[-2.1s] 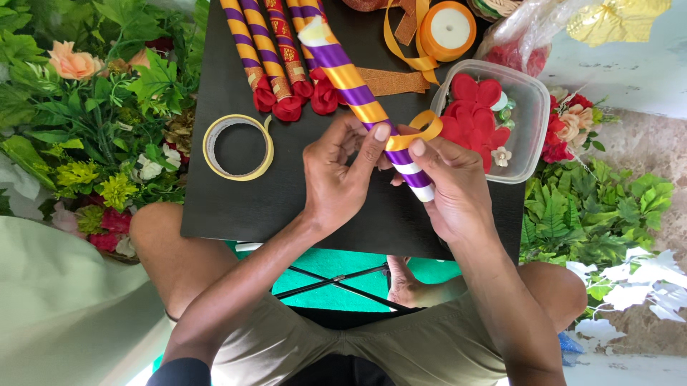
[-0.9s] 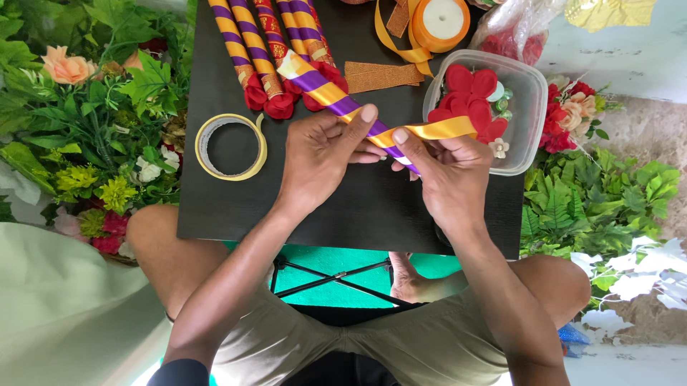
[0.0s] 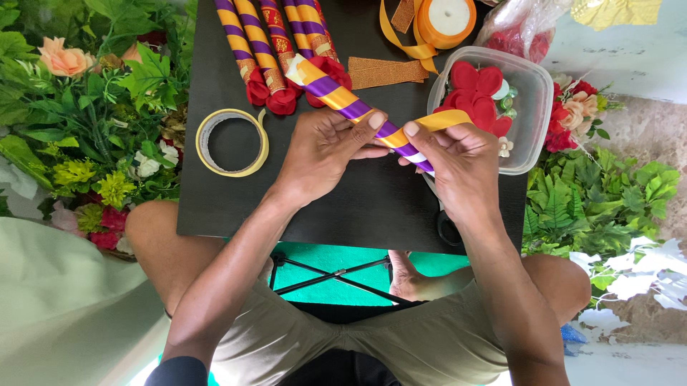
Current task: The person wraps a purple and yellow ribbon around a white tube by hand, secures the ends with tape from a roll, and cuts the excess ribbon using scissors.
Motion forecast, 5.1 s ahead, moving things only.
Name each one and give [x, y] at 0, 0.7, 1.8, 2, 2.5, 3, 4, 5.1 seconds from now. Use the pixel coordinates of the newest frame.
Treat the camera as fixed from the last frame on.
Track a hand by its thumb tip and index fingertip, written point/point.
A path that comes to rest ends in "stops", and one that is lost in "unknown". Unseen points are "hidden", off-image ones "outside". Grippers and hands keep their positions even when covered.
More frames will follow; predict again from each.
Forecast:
tube wrapped in purple and yellow ribbon: [363, 117] [359, 124] [356, 129] [355, 129] [358, 132] [355, 130] [356, 135] [352, 127]
left hand: [383, 122]/[390, 121] [388, 124]/[387, 124] [391, 126]/[387, 128] [388, 131]/[382, 125] [385, 134]/[383, 125] [388, 137]/[385, 126] [388, 141]/[383, 130] [393, 125]/[383, 125]
right hand: [406, 126]/[410, 127] [405, 131]/[411, 127] [413, 139]/[417, 135] [406, 139]/[412, 132] stops

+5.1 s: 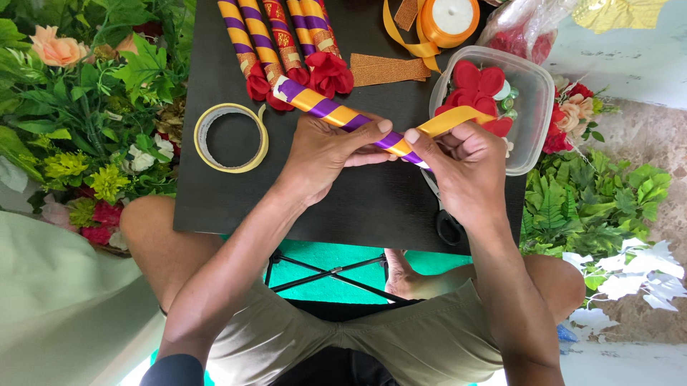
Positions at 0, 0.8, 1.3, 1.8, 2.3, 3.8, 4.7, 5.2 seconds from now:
left hand: [396, 124]/[386, 123] [398, 130]/[394, 121] [399, 131]/[391, 126] [397, 137]/[391, 126] [397, 141]/[392, 128] [403, 126]/[394, 129] [391, 137]/[388, 126] [397, 144]/[394, 130]
right hand: [407, 133]/[411, 133] [416, 135]/[420, 131] [410, 137]/[416, 132] [415, 131]/[421, 130] [412, 137]/[416, 137] [424, 129]/[424, 126] [413, 134]/[417, 136] [411, 137]/[415, 139]

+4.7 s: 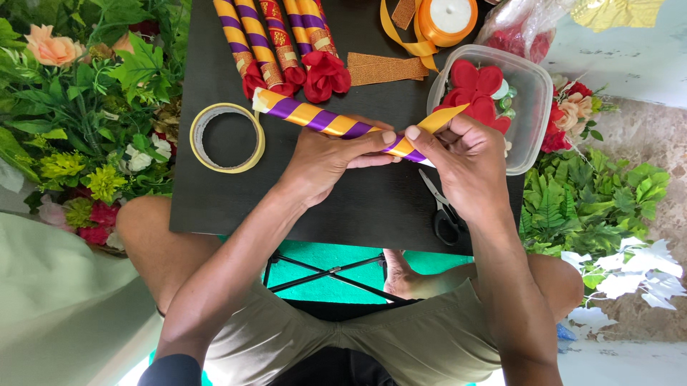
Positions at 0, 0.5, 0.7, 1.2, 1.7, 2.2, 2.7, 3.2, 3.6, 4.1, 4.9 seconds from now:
left hand: [388, 137]/[386, 126] [394, 144]/[392, 130] [398, 124]/[395, 124] [395, 134]/[384, 128] [389, 146]/[388, 127] [395, 134]/[391, 134] [384, 136]/[383, 136] [389, 144]/[390, 131] [403, 124]/[391, 137] [390, 133]/[384, 135] [394, 148]/[393, 135]

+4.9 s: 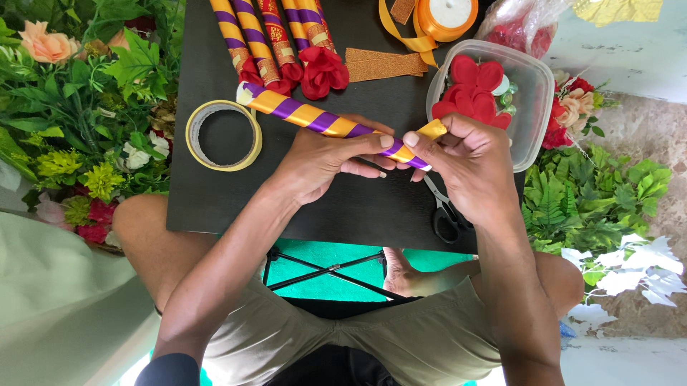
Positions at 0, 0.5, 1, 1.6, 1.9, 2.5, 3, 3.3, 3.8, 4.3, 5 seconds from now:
left hand: [392, 145]/[392, 132] [392, 134]/[386, 137] [390, 143]/[391, 135] [391, 147]/[391, 130] [391, 150]/[392, 127] [393, 155]/[391, 132] [393, 154]/[392, 134] [393, 152]/[392, 132] [390, 158]/[390, 133] [394, 172]/[398, 141] [394, 157]/[401, 122]
right hand: [407, 140]/[413, 140] [412, 139]/[419, 139] [412, 135]/[418, 140] [413, 129]/[416, 132] [415, 132]/[420, 136] [413, 131]/[416, 137] [424, 128]/[430, 132] [425, 128]/[432, 133] [418, 137]/[422, 140] [415, 145]/[419, 153] [429, 134]/[429, 110]

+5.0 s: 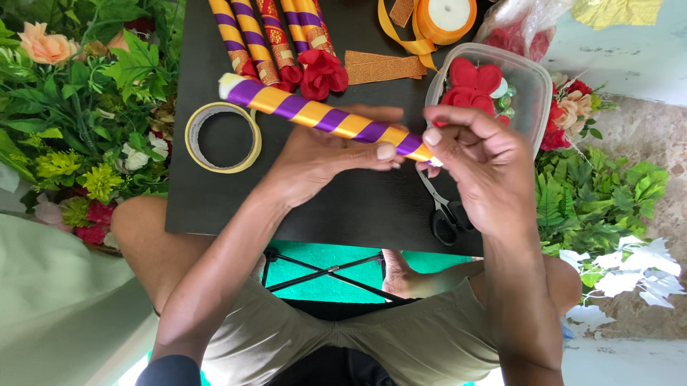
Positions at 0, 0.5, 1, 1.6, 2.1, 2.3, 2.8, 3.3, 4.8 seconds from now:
tube wrapped in purple and yellow ribbon: [330, 120] [302, 189] [259, 274] [251, 304] [243, 309] [235, 303] [189, 289] [238, 335] [228, 344]
roll of yellow tape: [222, 137] [222, 137] [222, 137] [222, 137] [222, 137] [222, 137] [225, 191] [236, 275] [225, 281]
left hand: [394, 159]/[401, 125] [383, 234]/[372, 129] [321, 268]/[299, 278] [303, 296]/[305, 289] [288, 294]/[292, 294] [272, 279]/[275, 280] [247, 271]/[244, 259] [267, 323]/[276, 322] [247, 311]/[256, 326]
right hand: [428, 137]/[429, 112] [378, 191]/[376, 159] [325, 259]/[315, 228] [313, 287]/[316, 275] [288, 284]/[297, 277] [285, 225]/[282, 211] [268, 213]/[263, 206] [258, 272]/[245, 261] [250, 225]/[270, 220]

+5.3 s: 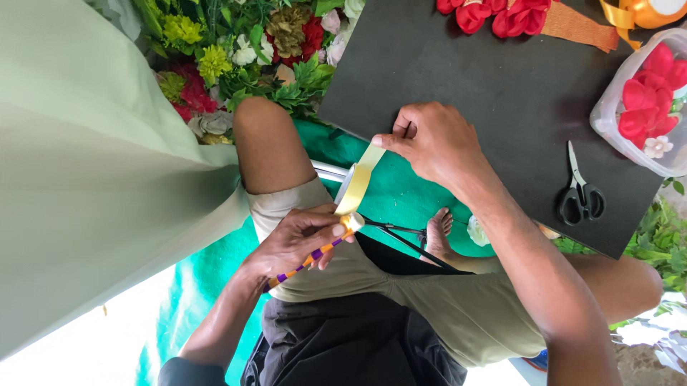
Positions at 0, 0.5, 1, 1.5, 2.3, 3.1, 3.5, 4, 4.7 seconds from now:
tube wrapped in purple and yellow ribbon: [313, 253] [313, 254] [315, 251] [317, 251] [312, 252] [312, 252] [311, 251] [290, 267] [320, 138]
roll of yellow tape: [352, 190] [349, 195] [352, 192] [353, 192] [348, 191] [348, 190] [348, 190] [319, 204] [375, 68]
black-handled scissors: [579, 184] [579, 184] [579, 184] [562, 205] [413, 187] [412, 179] [412, 177] [431, 185] [539, 120]
left hand: [346, 228]/[349, 247] [344, 220]/[351, 239] [340, 222]/[353, 237] [341, 223]/[358, 231] [337, 220]/[352, 238] [335, 221]/[353, 239] [336, 221]/[351, 239] [303, 258]/[317, 267] [391, 122]/[362, 137]
right hand: [377, 141]/[396, 145] [382, 143]/[398, 144] [581, 206]/[608, 191] [562, 229]/[580, 223] [425, 201]/[440, 216] [415, 189]/[437, 204] [413, 195]/[439, 203] [441, 206]/[458, 211] [534, 139]/[548, 144]

